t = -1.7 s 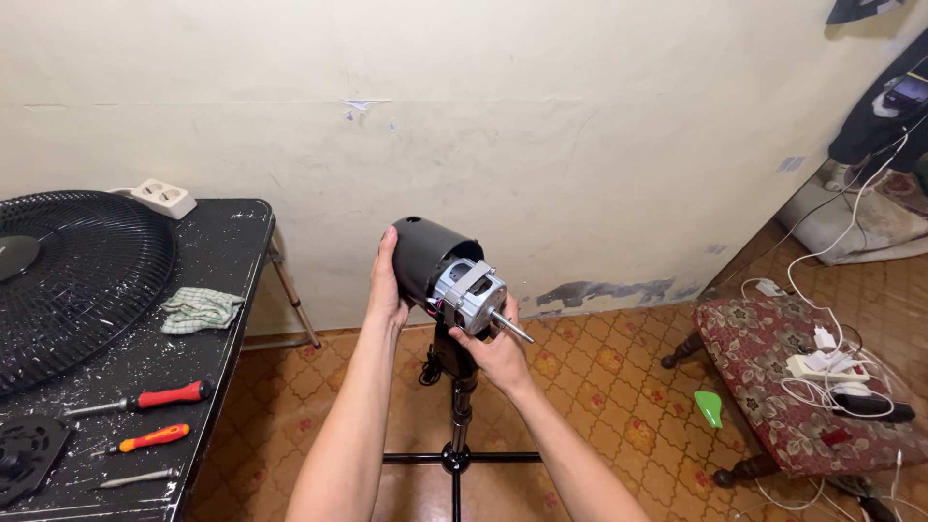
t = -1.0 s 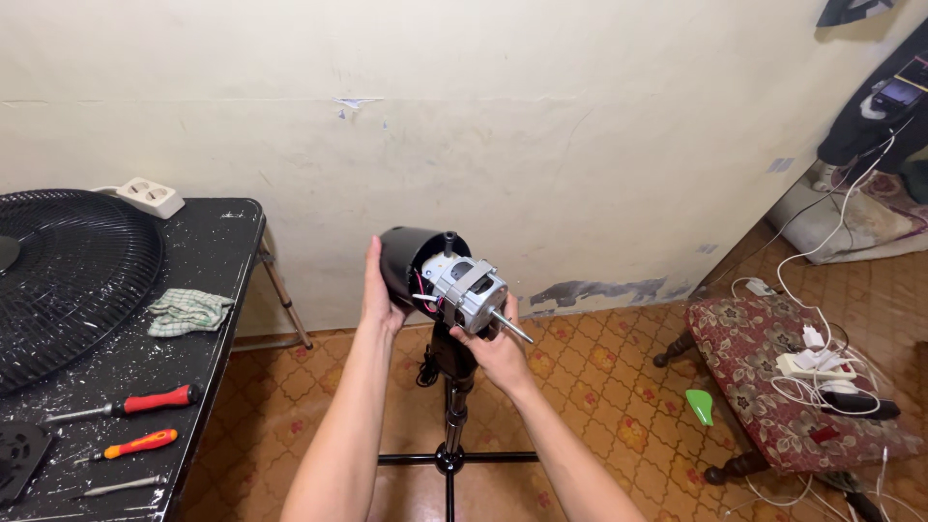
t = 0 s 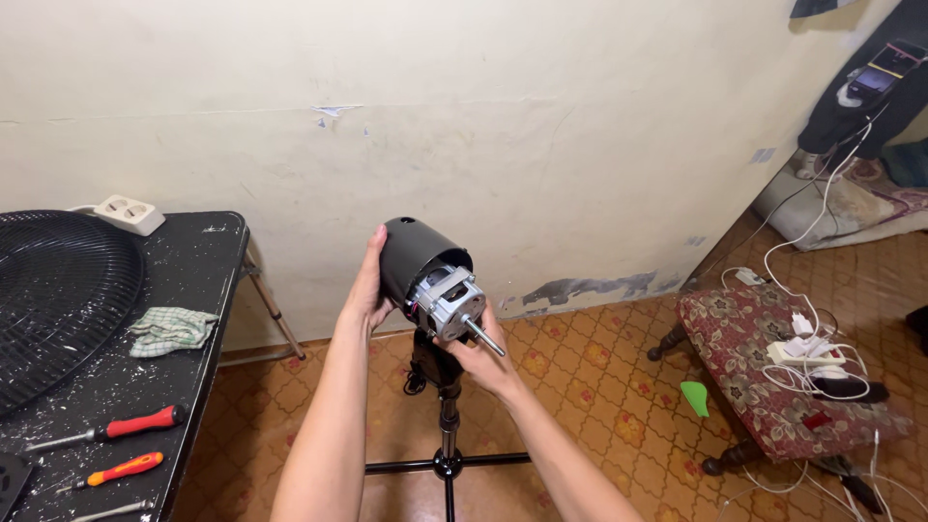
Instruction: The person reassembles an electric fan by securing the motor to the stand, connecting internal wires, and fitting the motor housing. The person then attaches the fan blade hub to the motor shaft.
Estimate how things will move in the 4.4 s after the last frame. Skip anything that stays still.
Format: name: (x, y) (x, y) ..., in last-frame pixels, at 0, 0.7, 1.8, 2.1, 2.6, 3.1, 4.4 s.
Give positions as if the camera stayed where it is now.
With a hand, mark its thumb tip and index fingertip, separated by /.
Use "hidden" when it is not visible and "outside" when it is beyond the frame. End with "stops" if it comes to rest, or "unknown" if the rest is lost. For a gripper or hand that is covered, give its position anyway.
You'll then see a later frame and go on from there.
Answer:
black cylindrical motor housing: (416, 257) (422, 263) (420, 277) (417, 280) (425, 286) (431, 287) (452, 262)
left hand: (378, 229)/(414, 241) (393, 247)/(397, 255) (391, 265)/(384, 264) (373, 250)/(388, 254) (377, 261)/(404, 258) (378, 263)/(385, 257) (452, 309)/(424, 237)
right hand: (435, 341)/(462, 292) (448, 351)/(442, 318) (435, 335)/(479, 282) (432, 338)/(490, 279) (451, 346)/(492, 284) (460, 323)/(466, 281) (432, 335)/(440, 319)

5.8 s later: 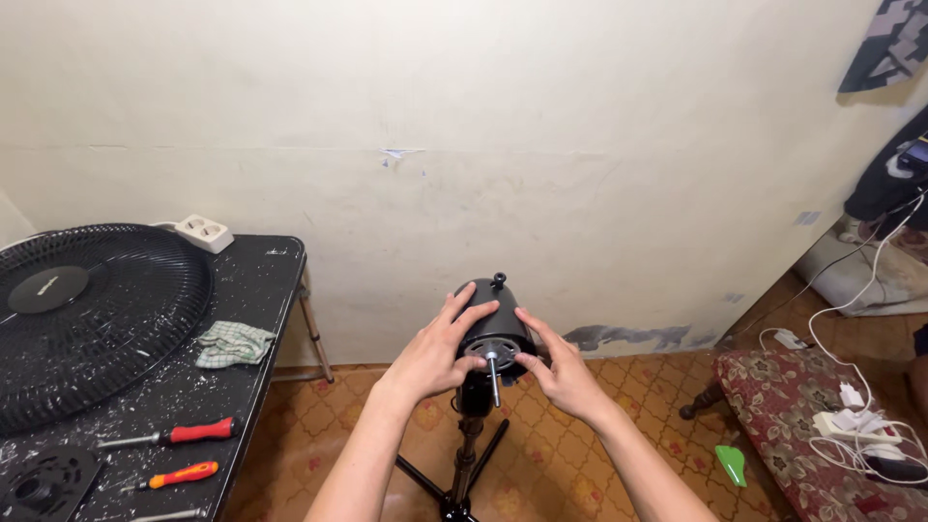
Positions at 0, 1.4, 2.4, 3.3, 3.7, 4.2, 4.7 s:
round black perforated motor cover: (44, 486) (44, 486) (73, 478) (409, 354) (509, 388) (510, 406) (495, 374)
left hand: (485, 368)/(494, 304) (151, 477)/(141, 451) (68, 483)/(36, 479) (411, 379)/(405, 353) (494, 418)/(505, 396) (484, 427)/(471, 382) (468, 393)/(457, 354)
right hand: (519, 356)/(518, 310) (420, 419)/(412, 413) (431, 418)/(425, 410) (522, 413)/(517, 401) (538, 381)/(532, 351) (541, 397)/(539, 370) (523, 372)/(526, 345)

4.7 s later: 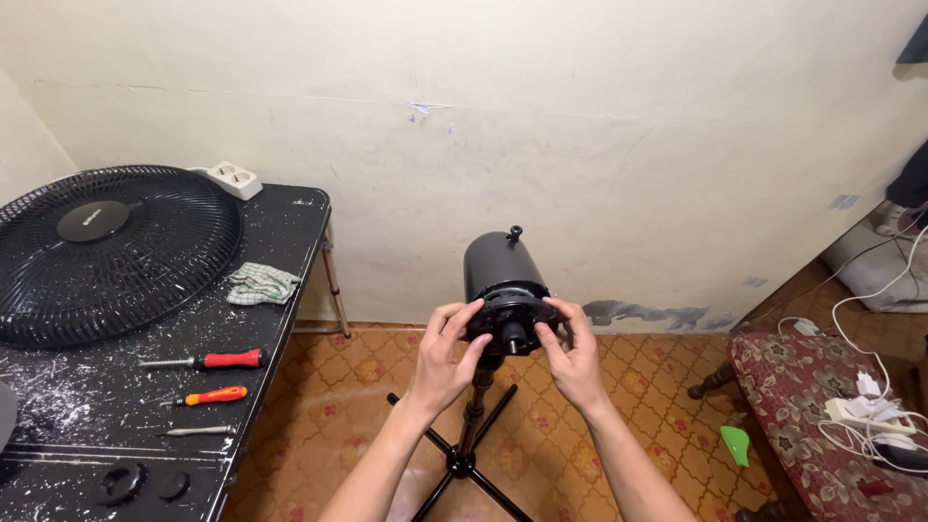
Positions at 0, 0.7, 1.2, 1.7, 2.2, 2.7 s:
round black perforated motor cover: (513, 323) (511, 304) (519, 305) (524, 302) stops
left hand: (487, 338)/(479, 299) (492, 297)/(492, 266) (501, 293)/(501, 266) (517, 302)/(518, 261) (533, 308)/(540, 274) (523, 319)/(535, 264)
right hand: (539, 325)/(544, 300) (538, 299)/(550, 285) (503, 333)/(532, 308) (508, 318)/(528, 302) stops

